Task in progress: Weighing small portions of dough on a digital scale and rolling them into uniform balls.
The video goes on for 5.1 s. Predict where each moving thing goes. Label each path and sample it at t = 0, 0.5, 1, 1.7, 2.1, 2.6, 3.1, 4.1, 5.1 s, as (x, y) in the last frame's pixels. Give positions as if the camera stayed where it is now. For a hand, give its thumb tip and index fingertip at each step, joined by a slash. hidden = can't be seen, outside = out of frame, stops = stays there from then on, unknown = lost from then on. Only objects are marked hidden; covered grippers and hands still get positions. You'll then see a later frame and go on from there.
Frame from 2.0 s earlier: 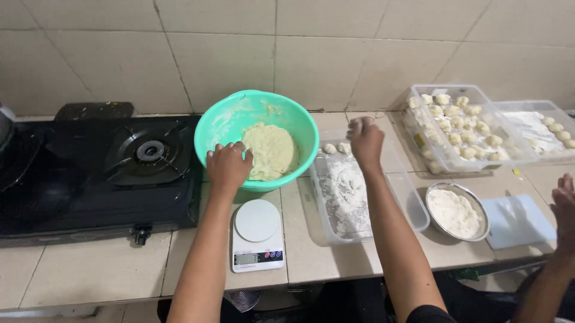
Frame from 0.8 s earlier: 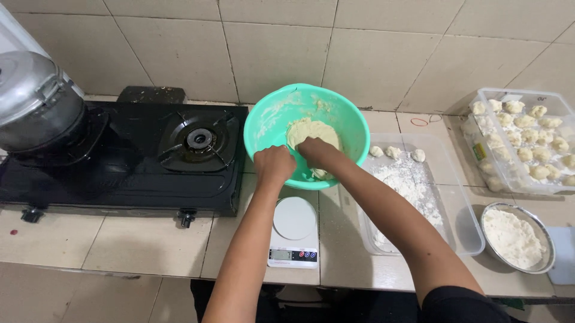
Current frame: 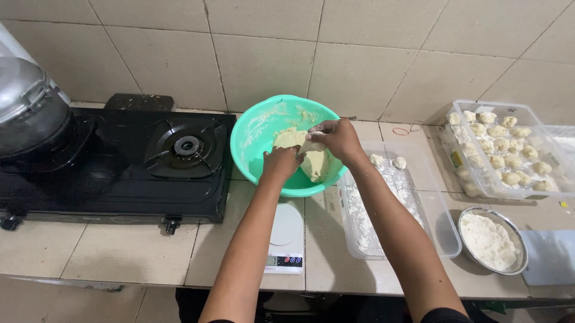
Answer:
small dough ball: (314, 136) (330, 118) (297, 156) (303, 183) (291, 189) (299, 196) (308, 203) (279, 222) (279, 222)
left hand: (308, 152)/(299, 148) (309, 159)/(300, 132) (302, 139)/(306, 132) (301, 185)/(310, 168) (304, 185)/(307, 183) (286, 181)/(291, 166) (284, 201)/(308, 165) (240, 217)/(246, 212) (260, 229)/(269, 214)
right hand: (307, 137)/(310, 132) (343, 102)/(335, 99) (300, 160)/(327, 124) (296, 195)/(303, 167) (293, 216)/(301, 170) (291, 209)/(286, 190) (299, 213)/(301, 196) (306, 237)/(305, 201) (281, 235)/(283, 221)

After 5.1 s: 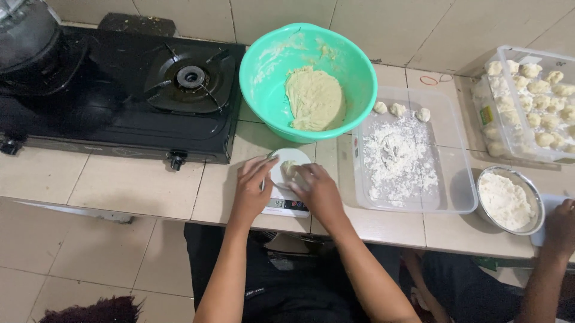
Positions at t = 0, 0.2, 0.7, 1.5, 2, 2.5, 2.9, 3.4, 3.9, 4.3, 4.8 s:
small dough ball: (288, 169) (292, 168) (301, 167) (291, 166) stops
pinched dough scrap: hidden hidden (305, 166) (319, 74) (321, 70) (312, 66) (315, 69) (274, 96) stops
left hand: (270, 174)/(280, 158) (286, 186)/(297, 158) (294, 174)/(300, 163) (251, 165)/(247, 155) (244, 165)/(243, 158) (243, 165)/(249, 163) (243, 164)/(252, 165) (239, 164)/(248, 166) (241, 164)/(246, 163) (291, 179)/(298, 161) (292, 171)/(295, 168)
right hand: (291, 181)/(293, 168) (291, 173)/(297, 166) (300, 165)/(304, 162) (317, 77)/(327, 69) (320, 76)/(328, 69) (321, 67)/(320, 63) (319, 69)/(323, 64) (351, 79)/(359, 86) (317, 159)/(313, 156) (296, 170)/(296, 167) (305, 161)/(303, 160)

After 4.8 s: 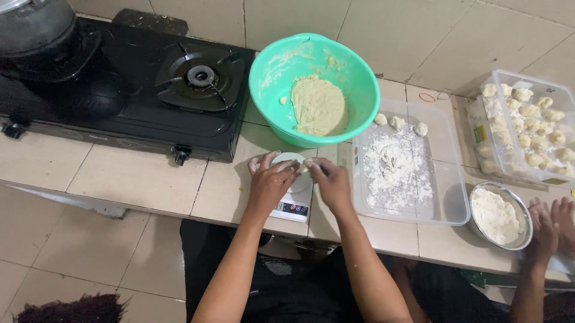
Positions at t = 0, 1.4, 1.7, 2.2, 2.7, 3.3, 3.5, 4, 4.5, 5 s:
pinched dough scrap: (305, 166) (319, 79) (291, 117) stops
left hand: (295, 174)/(298, 171) (253, 163)/(263, 159) (250, 161)/(260, 161) (286, 179)/(288, 162) (295, 174)/(296, 168) (286, 171)/(290, 161) (289, 172)/(288, 161) (258, 161)/(260, 157) (250, 160)/(254, 157) (251, 161)/(256, 159)
right hand: (309, 164)/(307, 163) (319, 82)/(319, 74) (344, 96)/(344, 97) (296, 176)/(297, 167) (301, 168)/(299, 166) (343, 123)/(333, 117) (336, 110)/(326, 99) (307, 87)/(318, 90) (309, 91)/(313, 95) (314, 91)/(319, 89)

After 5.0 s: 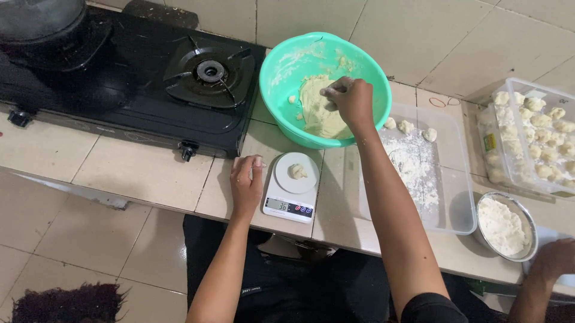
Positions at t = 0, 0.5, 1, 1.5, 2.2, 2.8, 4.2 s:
left hand: (257, 160)/(262, 158) (272, 165)/(273, 160) (296, 185)/(302, 167) (295, 178)/(300, 173) (296, 171)/(286, 158) (259, 163)/(260, 157) (259, 160)/(263, 161)
right hand: (324, 92)/(329, 90) (319, 146)/(319, 137) (304, 175)/(303, 169) (319, 167)/(315, 164) (329, 93)/(334, 88) (325, 89)/(328, 96) (323, 94)/(323, 89)

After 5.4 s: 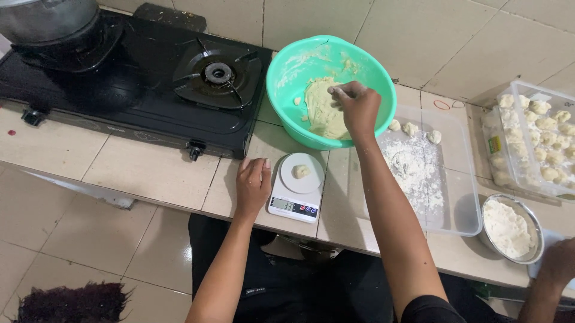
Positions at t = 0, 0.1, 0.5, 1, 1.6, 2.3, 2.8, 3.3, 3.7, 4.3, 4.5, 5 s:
left hand: (267, 159)/(270, 165) (267, 160)/(270, 165) (266, 161)/(269, 163) (303, 179)/(304, 168) (303, 175)/(304, 167) (269, 161)/(270, 152) (270, 160)/(273, 160) (268, 159)/(271, 161) (269, 160)/(271, 162) (274, 165)/(276, 164) (288, 174)/(288, 165) (300, 174)/(300, 170)
right hand: (332, 91)/(337, 87) (331, 94)/(345, 104) (299, 177)/(300, 168) (309, 173)/(310, 163) (349, 146)/(346, 137) (337, 92)/(337, 80) (332, 84)/(333, 93) (333, 100)/(332, 88) (332, 95)/(333, 84) (321, 152)/(325, 143) (308, 177)/(306, 165) (306, 170)/(306, 166)

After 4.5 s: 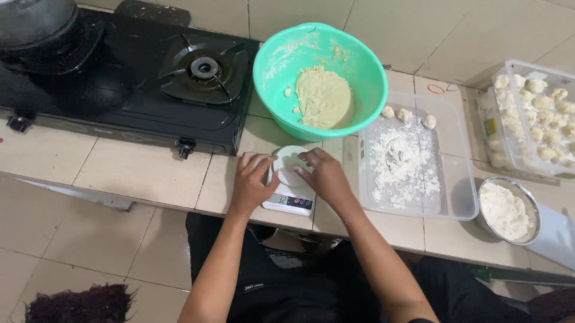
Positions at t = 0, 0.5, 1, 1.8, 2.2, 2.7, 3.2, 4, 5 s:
left hand: (280, 168)/(279, 159) (292, 167)/(292, 163) (288, 166)/(289, 165) (260, 153)/(263, 154) (259, 152)/(263, 156) (259, 150)/(263, 156) (258, 151)/(263, 159) stops
right hand: (300, 170)/(298, 157) (299, 163)/(298, 159) (328, 145)/(326, 140) (325, 82)/(331, 77) (319, 89)/(324, 79) (322, 77)/(327, 89) (329, 73)/(327, 93) (303, 85)/(306, 81) (324, 55)/(322, 47)

